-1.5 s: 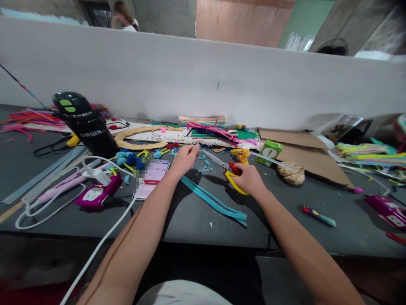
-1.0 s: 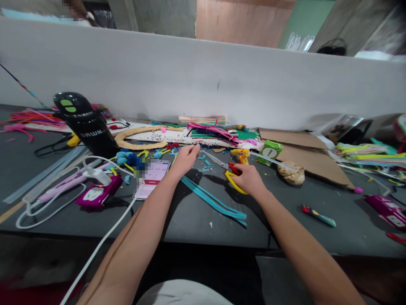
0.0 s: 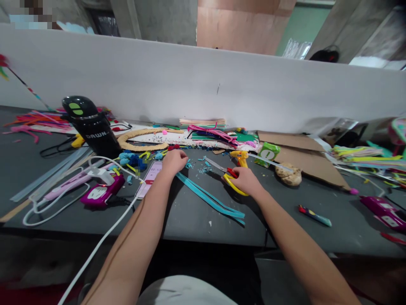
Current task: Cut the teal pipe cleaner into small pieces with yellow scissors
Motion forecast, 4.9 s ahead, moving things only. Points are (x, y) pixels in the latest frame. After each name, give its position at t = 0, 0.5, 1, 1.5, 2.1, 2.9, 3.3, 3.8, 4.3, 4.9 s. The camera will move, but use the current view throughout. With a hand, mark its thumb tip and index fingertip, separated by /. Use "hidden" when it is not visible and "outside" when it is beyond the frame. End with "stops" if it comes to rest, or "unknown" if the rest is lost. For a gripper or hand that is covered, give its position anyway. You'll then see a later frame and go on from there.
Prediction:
scissors with yellow and red handles: (227, 174) (226, 178) (263, 194) (279, 197) (271, 188) stops
small green carton: (268, 153) (268, 153) (268, 153) (268, 153) (268, 153) (267, 152) (263, 147) hidden hidden (258, 149)
left hand: (188, 158)/(186, 160) (186, 144)/(185, 150) (191, 146)/(191, 150) (215, 166)/(213, 170) (215, 168)/(213, 171) (213, 168)/(211, 171) (212, 165)/(211, 168) (213, 167)/(213, 169) (216, 173)/(216, 174) (218, 168)/(219, 171)
right hand: (224, 178)/(234, 181) (224, 185)/(233, 182) (264, 204)/(265, 201) (279, 203)/(284, 200) (253, 202)/(271, 179) (267, 153)/(272, 144) (264, 148)/(268, 141) unknown

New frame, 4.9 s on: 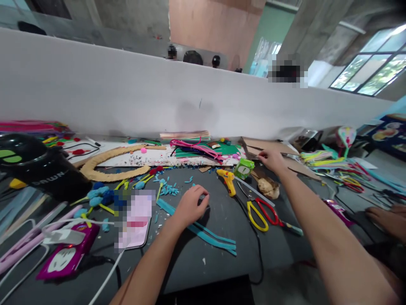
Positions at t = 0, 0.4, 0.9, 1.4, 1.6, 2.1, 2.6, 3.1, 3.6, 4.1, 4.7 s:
long white speckled board: (166, 158) (166, 158) (168, 157) (167, 156) (168, 154) (167, 151) stops
left hand: (207, 197)/(208, 198) (204, 195)/(205, 196) (202, 196)/(202, 197) (201, 195)/(202, 197) (200, 195)/(201, 197) (199, 194)/(201, 196) (199, 195)/(200, 197) (198, 193)/(200, 195) (208, 164)/(208, 157) (204, 159)/(206, 154) (204, 163)/(203, 159)
right hand: (258, 157)/(258, 158) (243, 152)/(242, 153) (220, 167)/(220, 163) (222, 158)/(222, 156) (223, 157)/(222, 156) (223, 152)/(223, 152) (223, 148)/(224, 149) (223, 147)/(224, 148) (224, 150)/(223, 151) stops

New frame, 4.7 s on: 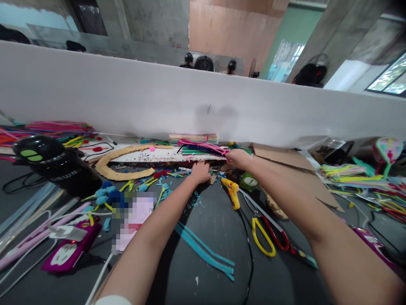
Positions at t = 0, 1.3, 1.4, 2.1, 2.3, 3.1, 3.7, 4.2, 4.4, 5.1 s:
long white speckled board: (174, 155) (175, 157) (175, 157) (174, 158) (175, 159) (184, 161) (175, 158) (175, 156) (175, 156) (180, 158)
thin white stick: (185, 169) (203, 171) (202, 169) (176, 135) (184, 150) (201, 168) hidden hidden hidden (200, 157)
left hand: (208, 170)/(209, 166) (185, 174)/(188, 170) (184, 173)/(186, 169) (160, 150)/(161, 150) (165, 148)/(165, 142) (179, 167)/(184, 165) (193, 172)/(195, 171) unknown

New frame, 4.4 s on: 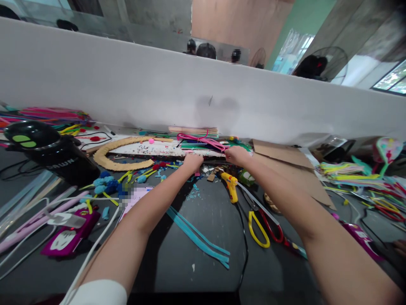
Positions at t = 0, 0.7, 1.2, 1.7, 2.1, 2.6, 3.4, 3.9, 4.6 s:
long white speckled board: (174, 148) (179, 151) (173, 151) (174, 151) (174, 153) (176, 153) (182, 155) (174, 153) (174, 153)
thin white stick: hidden (200, 149) (178, 123) (177, 138) (185, 146) (189, 149) (198, 147) (174, 133) (161, 142)
left hand: (200, 165)/(200, 163) (174, 150)/(174, 147) (157, 138)/(156, 138) (157, 147)/(157, 146) (164, 153)/(165, 145) (168, 151)/(169, 149) (181, 148)/(181, 150) (153, 141)/(157, 138) (137, 151)/(142, 144)
right hand: (229, 157)/(227, 157) (228, 157)/(227, 157) (228, 159)/(226, 159) (228, 160)/(226, 160) (227, 161)/(226, 161) (227, 161)/(226, 162) (227, 162)/(225, 162) stops

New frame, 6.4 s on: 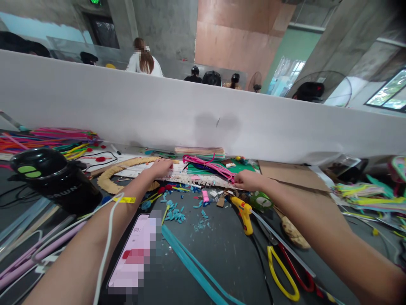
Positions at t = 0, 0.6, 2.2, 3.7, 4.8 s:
left hand: (171, 170)/(172, 170) (191, 152)/(193, 148) (136, 303)/(171, 233) outside/(194, 270) outside/(243, 288)
right hand: (234, 185)/(239, 188) (243, 187)/(248, 191) outside/(158, 294) outside/(241, 250) (239, 240)/(229, 211)

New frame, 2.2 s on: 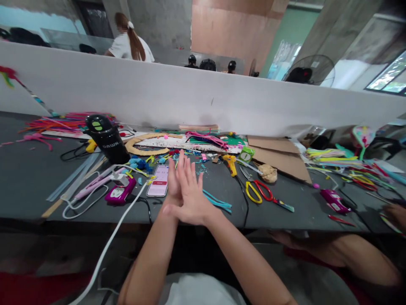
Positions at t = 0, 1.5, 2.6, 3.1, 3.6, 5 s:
left hand: (171, 163)/(183, 151) (199, 186)/(196, 171) (208, 181)/(220, 171) (171, 158)/(189, 150) (173, 151)/(172, 146) (201, 162)/(203, 162)
right hand: (162, 210)/(180, 164) (196, 182)/(219, 154) (221, 160)/(218, 153) (209, 159)/(212, 148) (209, 189)/(203, 189) (206, 167)/(206, 167)

